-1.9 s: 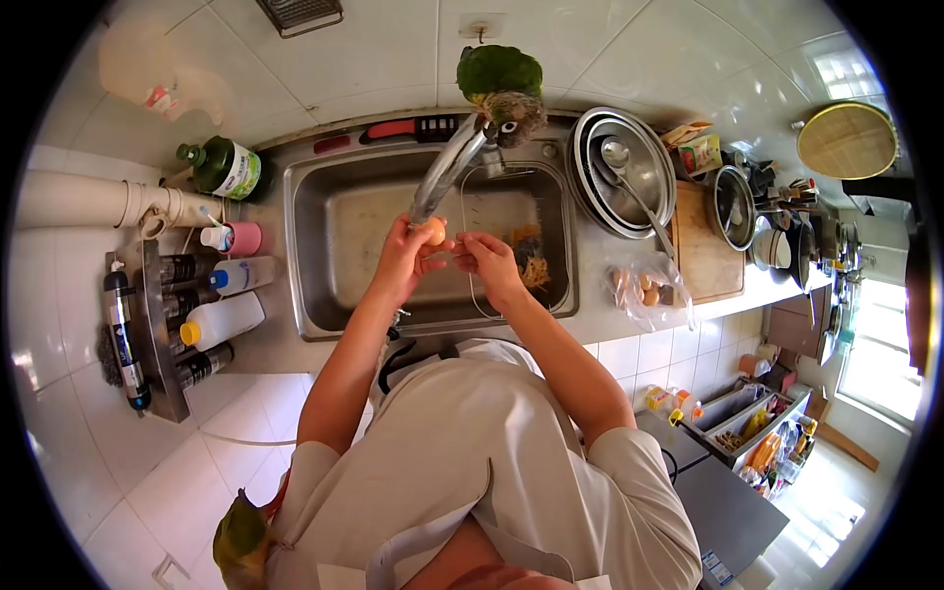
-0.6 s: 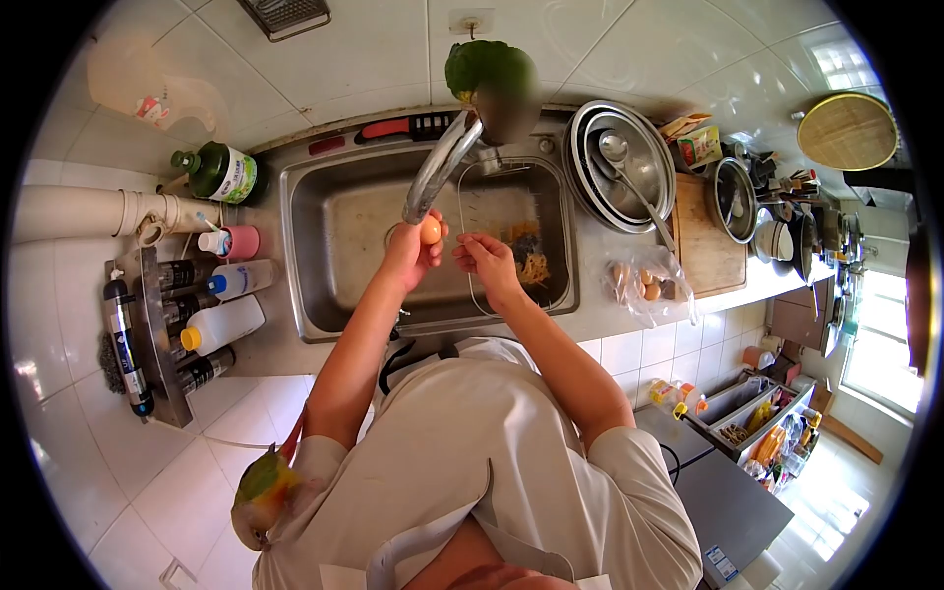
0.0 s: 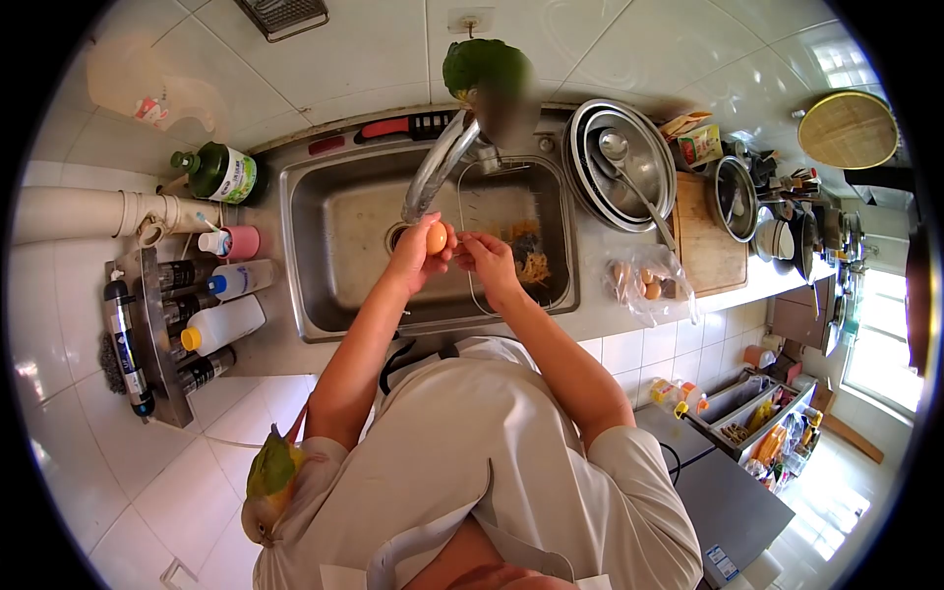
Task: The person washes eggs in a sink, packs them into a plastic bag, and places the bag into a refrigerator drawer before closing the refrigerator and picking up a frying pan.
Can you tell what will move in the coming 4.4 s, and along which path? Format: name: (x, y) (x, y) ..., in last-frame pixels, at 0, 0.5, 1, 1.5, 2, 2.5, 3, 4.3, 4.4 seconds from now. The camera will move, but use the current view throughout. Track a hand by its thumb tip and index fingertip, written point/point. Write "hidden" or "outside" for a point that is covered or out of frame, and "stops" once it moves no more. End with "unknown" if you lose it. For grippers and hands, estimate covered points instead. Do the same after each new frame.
left hand: (436, 210)/(448, 227) (441, 208)/(442, 215) (431, 212)/(438, 212) (403, 205)/(435, 203) (412, 217)/(441, 217) (397, 209)/(421, 229) (413, 211)/(438, 231) (417, 215)/(436, 226) (415, 211)/(431, 219)
right hand: (467, 238)/(458, 237) (468, 237)/(457, 238) (467, 237)/(457, 236) (420, 241)/(422, 208) (430, 206)/(423, 226) (411, 226)/(413, 218) (429, 207)/(421, 214) (458, 216)/(446, 214) (459, 221)/(449, 217)

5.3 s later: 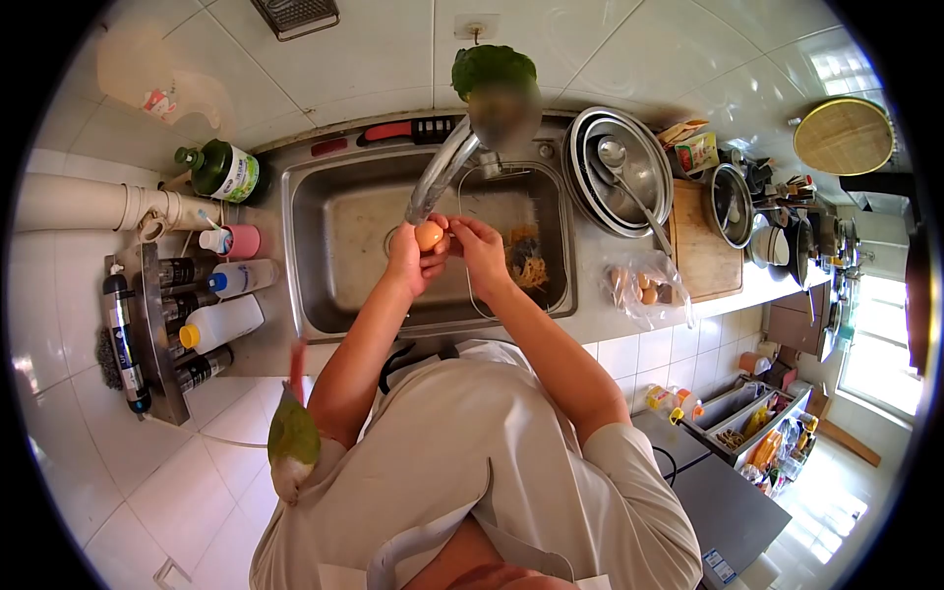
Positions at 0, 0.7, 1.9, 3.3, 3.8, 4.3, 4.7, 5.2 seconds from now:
brown egg: (428, 235) (417, 236) hidden (456, 252) (432, 255) (414, 240) (435, 214) (431, 251)
left hand: (428, 215)/(437, 224) (401, 208)/(429, 219) (420, 211)/(444, 228) (445, 239)/(462, 234) (417, 226)/(438, 237) (401, 222)/(419, 224) (431, 196)/(439, 197) (437, 233)/(435, 243)
right hand: (456, 223)/(447, 219) (419, 244)/(421, 220) (435, 208)/(428, 216) (472, 218)/(452, 217) (462, 240)/(449, 227) (437, 209)/(428, 203) (475, 223)/(466, 217) (435, 340)/(433, 328)

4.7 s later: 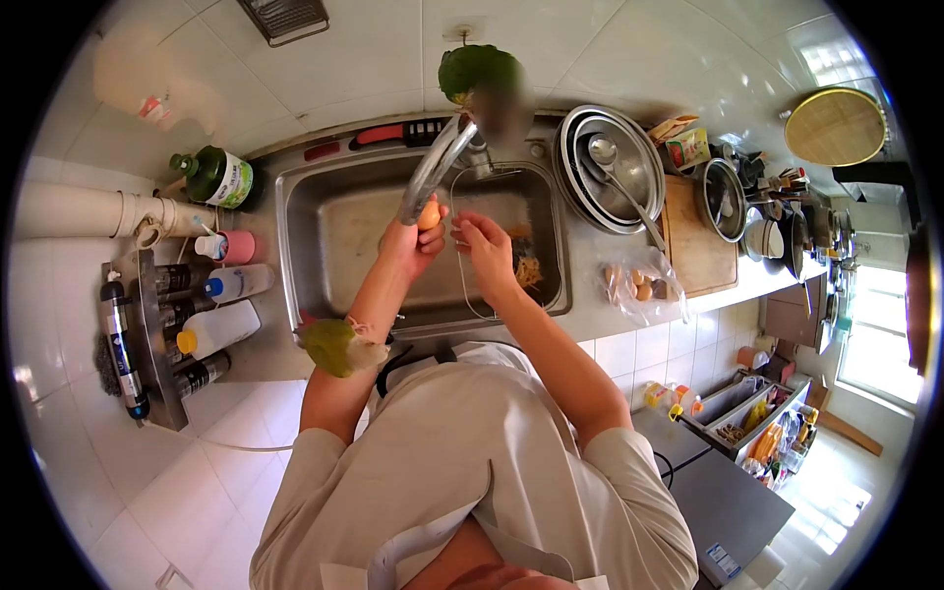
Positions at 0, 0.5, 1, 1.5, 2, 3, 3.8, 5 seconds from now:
brown egg: (428, 215) (425, 252) (416, 245) hidden hidden (434, 254) hidden (573, 297)
left hand: (423, 197)/(431, 198) (430, 234)/(428, 244) (411, 222)/(427, 234) (392, 215)/(422, 213) (386, 217)/(416, 233) (430, 232)/(450, 240) (442, 263)/(457, 265) (487, 255)/(473, 233)
right hand: (467, 223)/(458, 217) (430, 340)/(427, 327) (442, 262)/(439, 244) (408, 225)/(410, 217) (401, 238)/(411, 231) (470, 240)/(459, 244) (457, 306)/(459, 271) (568, 314)/(576, 281)

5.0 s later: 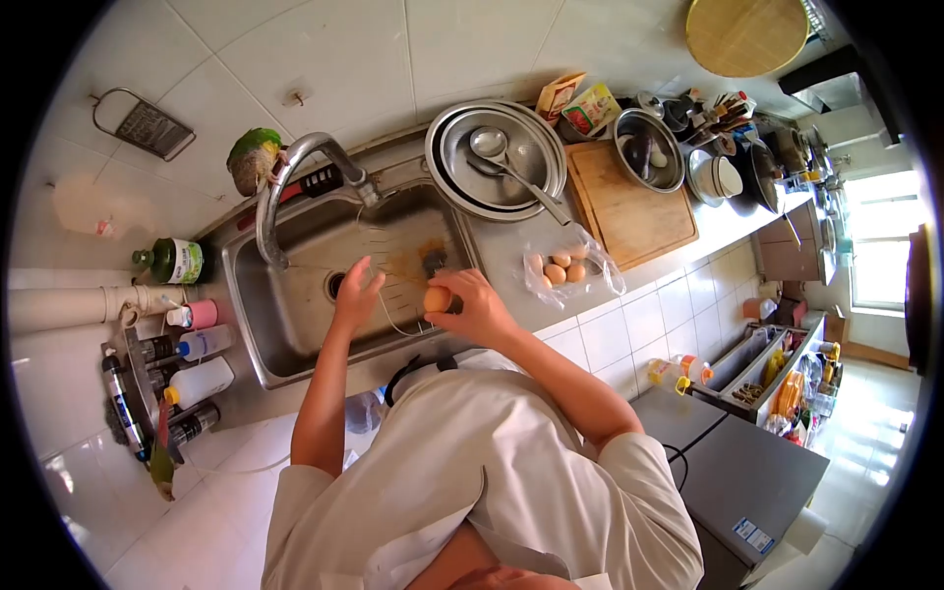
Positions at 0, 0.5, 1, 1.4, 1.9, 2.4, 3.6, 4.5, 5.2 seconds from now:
brown egg: (437, 299) (571, 288) (554, 261) hidden hidden hidden hidden hidden hidden
clear plastic bag of eggs: (568, 268) (568, 268) (568, 268) (559, 265) (555, 263) (568, 280) (575, 258) (568, 256) (687, 311)
left hand: (381, 278)/(369, 261) (388, 208)/(391, 209) (377, 194)/(388, 191) (392, 235)/(402, 233) (439, 299)/(440, 295) (529, 307)/(545, 264) (541, 265)/(537, 265) (557, 276)/(554, 247) (679, 332)/(676, 293)
right hand: (435, 317)/(436, 284) (561, 296)/(572, 275) (551, 266)/(560, 250) (547, 256)/(543, 245) (539, 253)/(534, 244) (555, 275)/(545, 250) (612, 280)/(614, 263) (591, 274)/(590, 265) (703, 330)/(703, 322)

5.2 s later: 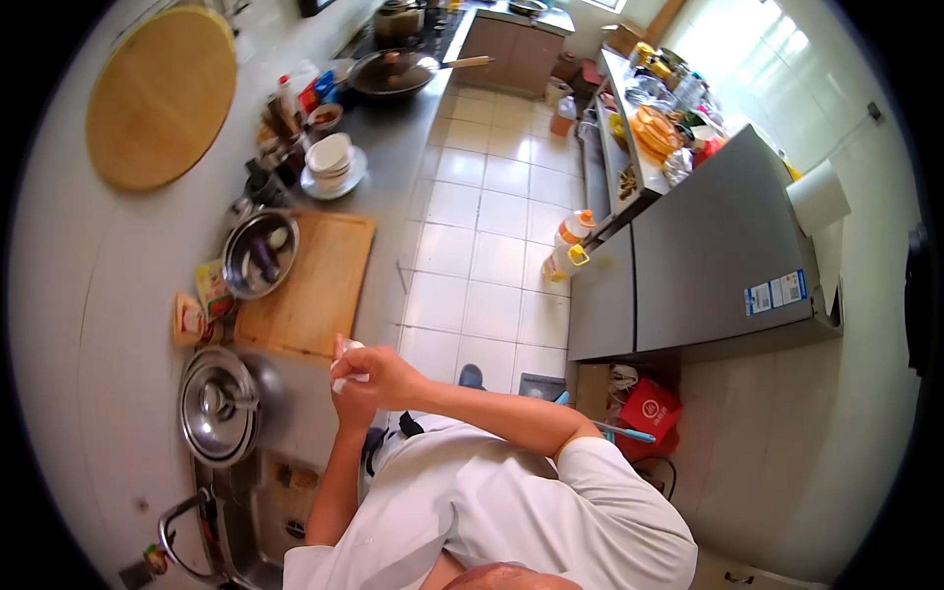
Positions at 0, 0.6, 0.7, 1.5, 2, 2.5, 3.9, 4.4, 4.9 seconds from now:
clear plastic bag of eggs: (348, 364) (512, 249) (499, 243) (502, 127) (543, 109) (602, 130) (658, 215) (652, 191) (655, 170)
gray refrigerator door: (715, 251) (715, 251) (715, 251) (722, 255) (719, 256) (705, 254) (637, 395) (681, 370) (681, 370)
left hand: (380, 370)/(350, 342) (507, 241)/(498, 248) (502, 219)/(496, 231) (498, 116)/(498, 122) (542, 101)/(540, 106) (605, 123)/(600, 128) (669, 209)/(661, 214) (656, 183)/(649, 187) (657, 154)/(651, 158)
right hand: (347, 384)/(340, 378) (543, 247)/(537, 238) (569, 228)/(564, 220) (741, 117)/(753, 123) (746, 119)/(751, 120) (700, 100)/(702, 102) (681, 263)/(675, 300) (724, 198)/(734, 216) (681, 276)/(666, 282)

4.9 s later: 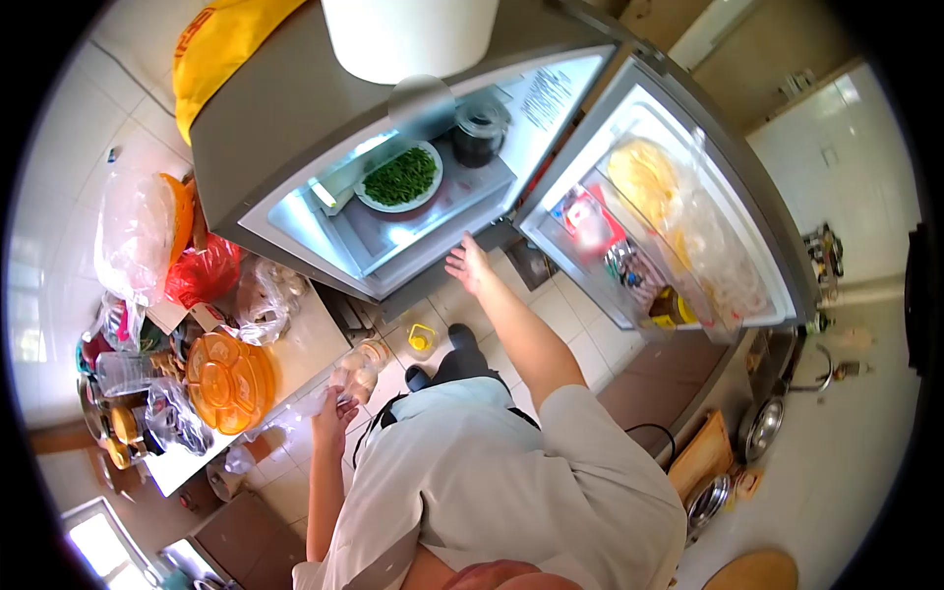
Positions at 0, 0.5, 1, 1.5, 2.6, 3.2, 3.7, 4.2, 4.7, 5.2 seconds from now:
clear plastic bag of eggs: (357, 372) (345, 383) (356, 376) (399, 310) (506, 219) (506, 222) (500, 226) (508, 222) (499, 226) (495, 221)
left hand: (330, 389)/(341, 390) (327, 399)/(337, 398) (336, 388)/(346, 388) (372, 316)/(382, 319) (502, 206)/(506, 210) (511, 209)/(509, 215) (510, 236)/(495, 240) (513, 245)/(494, 225) (460, 296)/(453, 273) (433, 319)/(425, 304)
right hand: (465, 233)/(463, 242) (471, 215)/(453, 230) (473, 225)/(444, 234) (503, 255)/(472, 267) (605, 381)/(587, 390) (617, 375)/(601, 380) (614, 373)/(601, 378) (577, 331)/(574, 332) (489, 251)/(492, 214) (485, 230)/(488, 227)

